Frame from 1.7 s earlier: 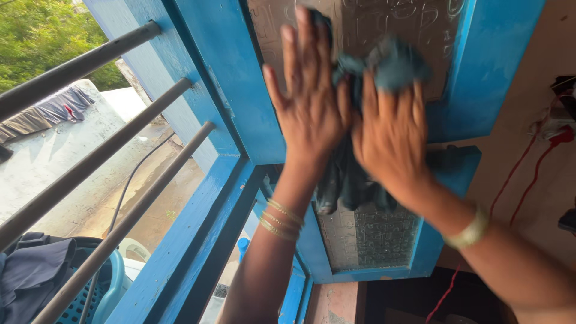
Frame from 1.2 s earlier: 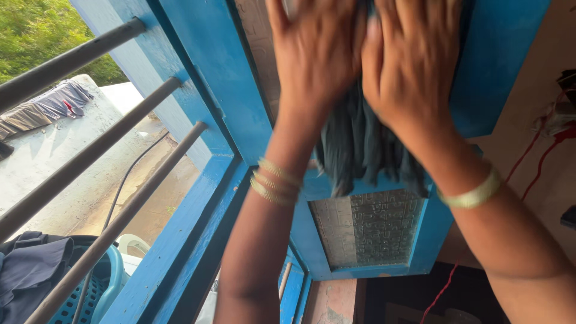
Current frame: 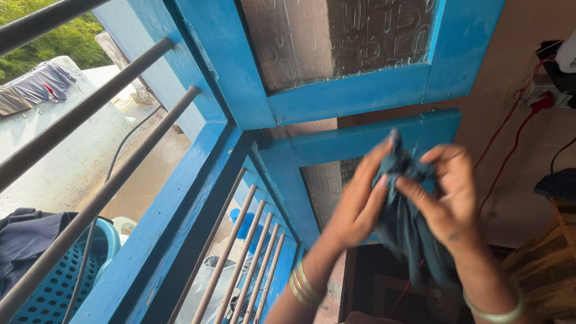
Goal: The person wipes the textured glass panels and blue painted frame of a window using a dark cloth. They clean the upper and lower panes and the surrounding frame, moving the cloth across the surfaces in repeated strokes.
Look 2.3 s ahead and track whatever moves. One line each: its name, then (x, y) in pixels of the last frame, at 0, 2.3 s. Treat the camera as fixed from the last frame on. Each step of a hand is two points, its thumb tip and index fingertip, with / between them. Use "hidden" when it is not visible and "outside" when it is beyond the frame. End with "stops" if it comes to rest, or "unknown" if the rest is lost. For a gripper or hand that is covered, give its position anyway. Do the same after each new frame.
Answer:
left hand: (383, 180)/(386, 146) (247, 57)/(217, 39)

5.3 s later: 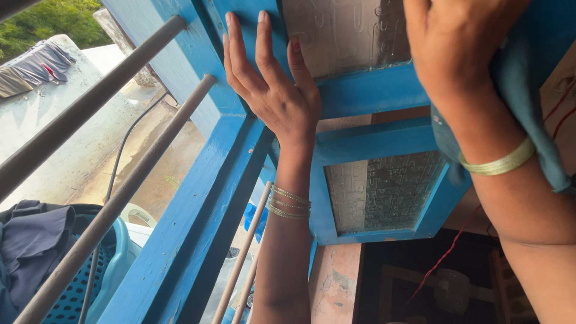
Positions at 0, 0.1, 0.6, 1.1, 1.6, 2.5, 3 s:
dark teal cloth: (517, 86) (510, 95) (474, 140) (498, 153) (405, 183) (384, 261) (461, 134)
left hand: (293, 42)/(264, 22) (294, 42)/(265, 24) (297, 42)/(267, 27) (296, 42)/(272, 27) (313, 45)/(288, 25) (433, 242)/(423, 229) (360, 101)/(317, 61)

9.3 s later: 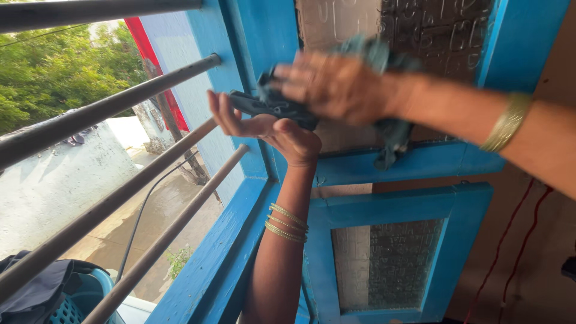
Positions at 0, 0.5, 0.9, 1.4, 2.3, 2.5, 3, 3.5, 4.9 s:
dark teal cloth: (337, 95) (379, 128) (405, 149) (348, 166) (350, 210) (431, 198) (319, 213) (459, 199) (437, 236)
left hand: (278, 124)/(223, 98) (282, 126)/(234, 96) (316, 96)/(263, 74) (319, 122)/(287, 95) (321, 209)/(303, 182) (318, 213)/(305, 195) (319, 219)/(295, 208) (311, 218)/(292, 207) (306, 222)/(293, 212)

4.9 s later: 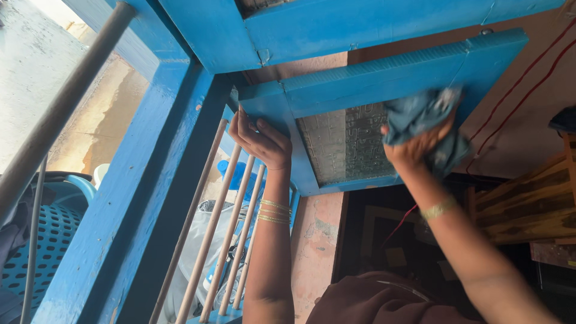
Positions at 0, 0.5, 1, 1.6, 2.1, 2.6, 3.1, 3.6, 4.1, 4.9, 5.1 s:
dark teal cloth: (425, 121) (376, 169) (377, 158) (319, 142) (370, 131) (369, 135) (362, 134) (350, 154) (340, 190) (390, 220) (363, 244)
left hand: (258, 120)/(239, 107) (258, 121)/(240, 108) (258, 124)/(240, 112) (256, 122)/(239, 110) (257, 123)/(240, 110) (259, 121)/(241, 109) (260, 122)/(243, 110) (261, 122)/(244, 111) (302, 188)/(289, 179) (361, 246)/(369, 221) (358, 237)/(344, 216)
right hand: (381, 143)/(414, 121) (360, 174)/(366, 153) (365, 156)/(375, 140) (304, 152)/(314, 130) (326, 150)/(341, 128) (344, 145)/(354, 141) (347, 138)/(359, 134) (321, 155)/(329, 153) (351, 195)/(349, 194) (391, 233)/(406, 204) (393, 236)/(393, 229)

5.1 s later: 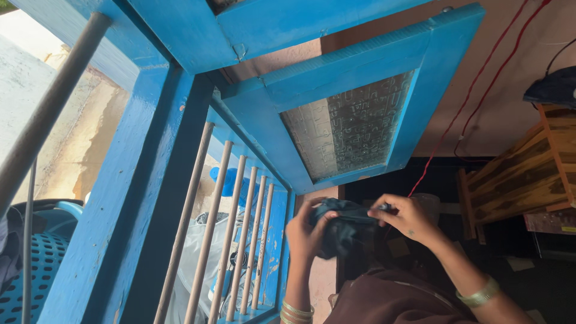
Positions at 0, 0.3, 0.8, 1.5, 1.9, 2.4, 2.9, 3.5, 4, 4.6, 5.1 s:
dark teal cloth: (344, 225) (350, 211) (348, 108) (347, 103) (359, 152) (351, 136) (358, 157) (347, 182) (351, 182) (348, 171) (331, 137)
left hand: (338, 218)/(323, 200) (334, 220)/(317, 198) (338, 116)/(311, 106) (336, 130)/(330, 121) (343, 168)/(341, 159) (344, 157)/(337, 148) (341, 177)/(343, 169) (346, 201)/(346, 191) (322, 184)/(336, 180) (276, 137)/(249, 135) (277, 140)/(251, 139)
right hand: (371, 215)/(372, 208) (389, 191)/(388, 191) (341, 109)/(371, 83) (339, 123)/(357, 99) (353, 162)/(358, 148) (338, 151)/(345, 124) (355, 168)/(356, 158) (353, 190)/(353, 177) (344, 181)/(358, 149) (342, 170)/(348, 157) (322, 142)/(332, 135)

